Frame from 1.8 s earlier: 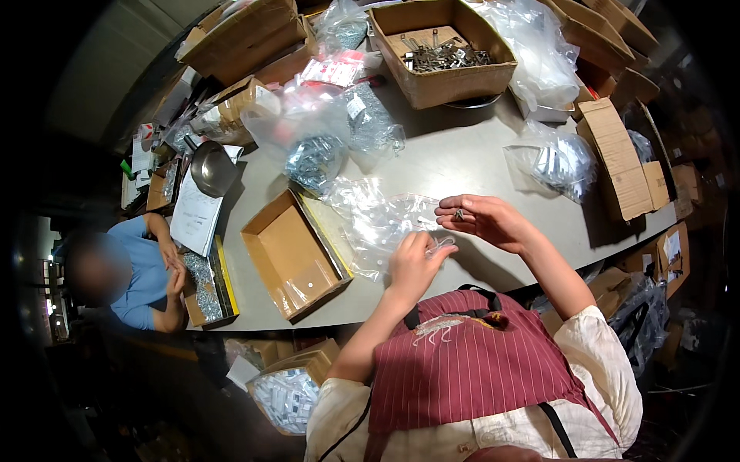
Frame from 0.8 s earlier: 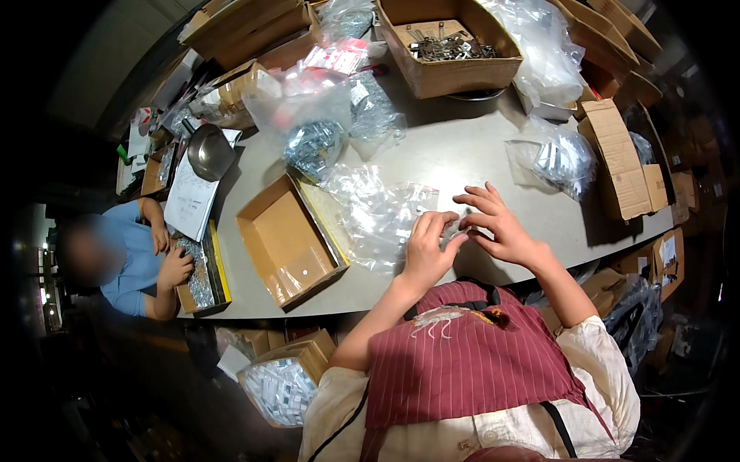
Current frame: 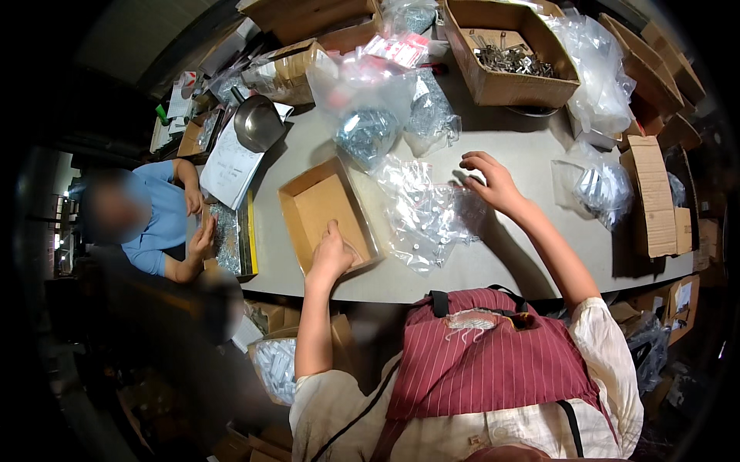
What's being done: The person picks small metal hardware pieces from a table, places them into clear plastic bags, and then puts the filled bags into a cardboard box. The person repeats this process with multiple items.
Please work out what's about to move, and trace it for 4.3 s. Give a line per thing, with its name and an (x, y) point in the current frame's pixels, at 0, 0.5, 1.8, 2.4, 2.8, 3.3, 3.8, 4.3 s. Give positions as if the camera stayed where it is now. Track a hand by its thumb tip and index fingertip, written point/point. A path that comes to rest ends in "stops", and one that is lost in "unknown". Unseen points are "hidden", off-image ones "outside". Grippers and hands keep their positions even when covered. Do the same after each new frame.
small clear zip bag: (343, 247) (337, 223) (430, 257) (445, 250) (460, 245) (479, 247) (487, 254) (489, 248)
left hand: (348, 251)/(336, 225) (339, 223)/(337, 224) (417, 247)/(421, 240) (449, 258)/(438, 263) (457, 253)/(461, 250) (481, 254)/(477, 250) (492, 256)/(484, 247) (489, 257)/(489, 242)
right hand: (471, 179)/(464, 166) (454, 145)/(453, 141) (498, 169)/(494, 162) (536, 195)/(530, 183) (531, 202)/(527, 191) (535, 201)/(530, 195) (539, 209)/(539, 203) (523, 207)/(527, 201)

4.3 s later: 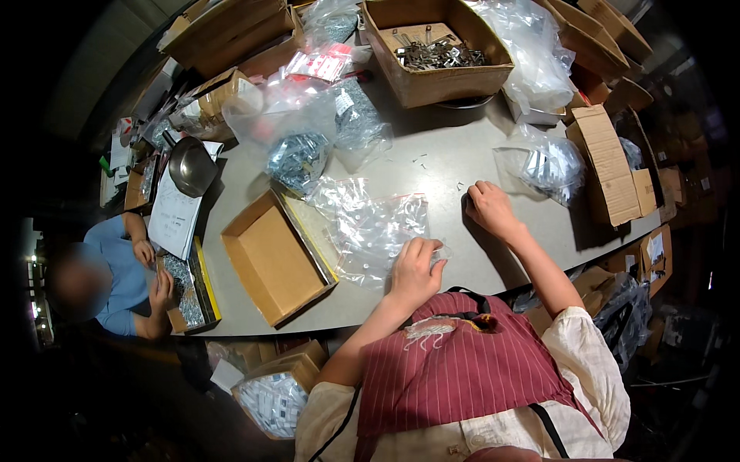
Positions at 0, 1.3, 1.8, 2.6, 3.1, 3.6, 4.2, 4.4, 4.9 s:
small clear zip bag: (439, 253) (436, 251) (421, 259) (426, 259) (433, 248) (433, 251) (423, 248) (416, 240) (481, 245)
left hand: (442, 262)/(438, 247) (436, 260)/(432, 242) (426, 264)/(423, 248) (428, 264)/(427, 249) (430, 260)/(429, 244) (429, 262)/(430, 246) (420, 257)/(415, 235) (415, 248)/(410, 221) (467, 262)/(470, 248)
right hand: (469, 202)/(472, 195) (447, 242)/(446, 235) (430, 165)/(432, 159) (444, 172)/(445, 167) (396, 142)/(397, 142) (407, 165)/(412, 158) (403, 190)/(398, 182) (436, 251)/(427, 239) (494, 244)/(492, 240)

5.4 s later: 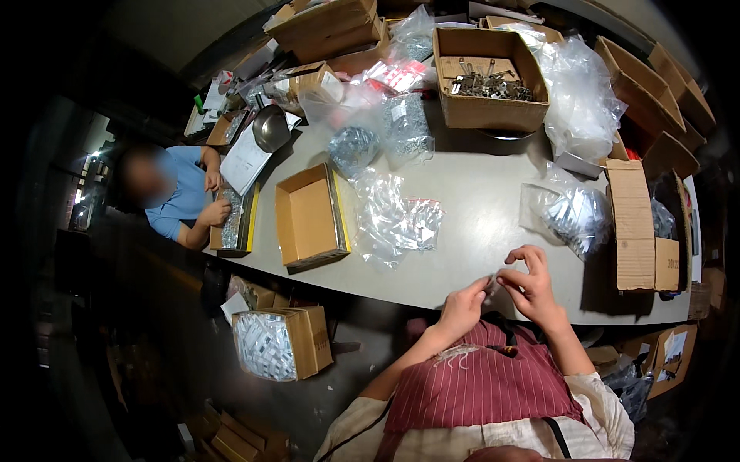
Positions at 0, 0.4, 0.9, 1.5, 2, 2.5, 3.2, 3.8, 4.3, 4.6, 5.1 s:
small clear zip bag: (493, 286) (464, 285) hidden hidden hidden hidden hidden hidden hidden hidden hidden
pile of small clear zip bags: (394, 218) (394, 218) (394, 218) (394, 218) (397, 221) (401, 220) (402, 225) (404, 232) (408, 234) stops
left hand: (483, 296)/(487, 279) (466, 291)/(470, 266) (406, 230)/(399, 203) (433, 281)/(442, 277) (408, 231)/(400, 207) (424, 228)/(424, 218) (446, 250)/(447, 243) (451, 268)/(450, 250) (380, 233)/(373, 215) (398, 235)/(396, 227) (404, 215)/(388, 194)
right hand: (506, 287)/(502, 277) (472, 301)/(465, 293) (554, 228)/(550, 207) (542, 231)/(545, 229) (549, 252)/(554, 244) (551, 250)/(555, 242) (553, 249)/(557, 241) stops

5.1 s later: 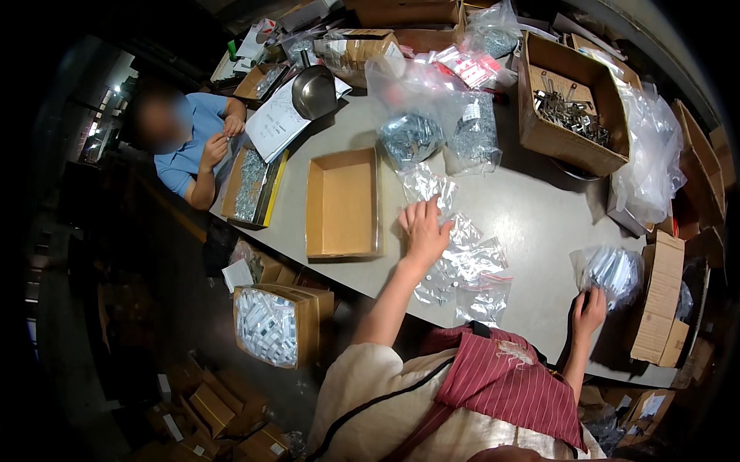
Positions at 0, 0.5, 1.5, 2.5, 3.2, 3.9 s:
pile of small clear zip bags: (453, 252) (450, 249) (445, 242) (442, 233) stops
clear bag of white hardware pieces: (609, 275) (609, 275) (609, 275) (611, 274) (610, 258) (618, 257)
left hand: (451, 224)/(439, 197) (471, 243)/(473, 234) (478, 290)/(493, 269) (582, 276)/(589, 265) (583, 246)/(581, 226) (546, 278)/(550, 274)
right hand: (585, 293)/(592, 286) (587, 294)/(595, 287) (584, 293)/(590, 285) (606, 316)/(612, 307) (596, 283)/(619, 266) (569, 296)/(581, 279)

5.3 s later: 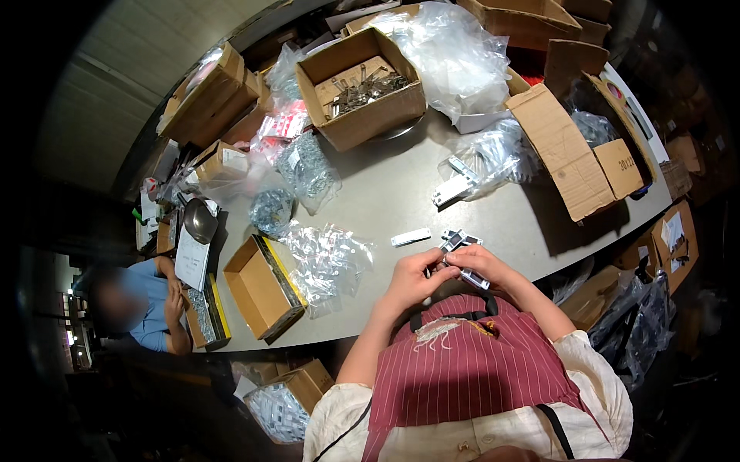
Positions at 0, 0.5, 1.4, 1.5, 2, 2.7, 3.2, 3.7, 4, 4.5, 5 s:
white rectangular hardware piece: (468, 275) (488, 247) (411, 218) (335, 184) stops
white rectangular hardware piece: (410, 238) (410, 238) (410, 238) (410, 238) (409, 251) (434, 249) (426, 250) (356, 184) stops
white rectangular hardware piece: (452, 241) (452, 241) (452, 241) (452, 241) (452, 241) (452, 241) (452, 241) (452, 241) (435, 247) (439, 266) (436, 268)
left hand: (454, 272)/(440, 269) (429, 256)/(435, 260) (436, 280)/(441, 283) (425, 274)/(431, 277) (397, 246)/(405, 258) (403, 255)/(411, 269) (447, 273)/(444, 278) (423, 295)/(426, 301) (416, 266)/(424, 280) (435, 253)/(428, 260) (445, 259)/(442, 271)
right hand: (449, 255)/(448, 270) (474, 222)/(462, 237) (430, 212)/(426, 218) (417, 225)/(415, 216) (413, 261)/(415, 244) (431, 234)/(430, 228) (431, 238)/(431, 239) (431, 215)/(426, 204) (448, 249)/(444, 237) (439, 244)/(436, 258) (436, 239)/(436, 254)

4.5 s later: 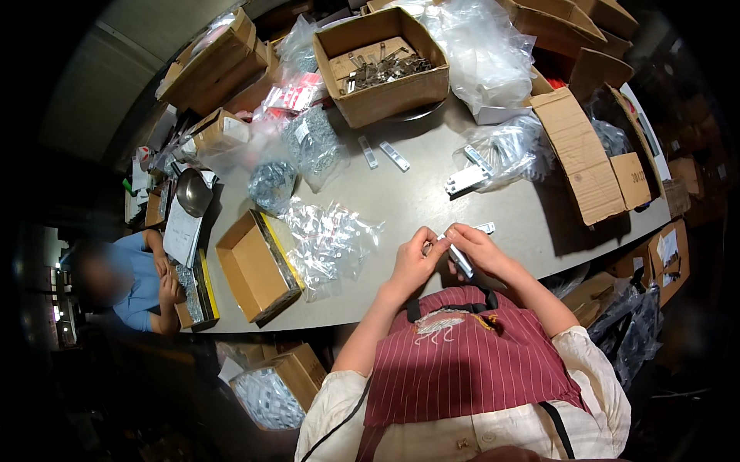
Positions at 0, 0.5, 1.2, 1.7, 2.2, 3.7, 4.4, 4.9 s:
white rectangular hardware piece: (457, 256) (458, 258) (456, 251) (393, 182) stops
white rectangular hardware piece: (481, 230) (481, 230) (481, 230) (481, 230) (463, 266) (452, 250) (391, 190) (391, 190)
stack of white hardware pieces: (466, 179) (466, 179) (466, 179) (466, 179) (466, 179) (466, 179) (461, 181) (487, 214)
left hand: (444, 242)/(435, 249) (454, 249)/(449, 261) (456, 249)/(453, 263) (419, 252)/(426, 259) (456, 257)/(451, 261) (452, 254)/(452, 267) (421, 258)/(419, 274) (455, 263)/(463, 264)
right hand: (451, 234)/(446, 247) (446, 228)/(445, 243) (444, 222)/(447, 230) (438, 210)/(438, 202) (460, 268)/(464, 254) (443, 236)/(446, 242) (459, 194)/(452, 172) (496, 201)/(482, 201)

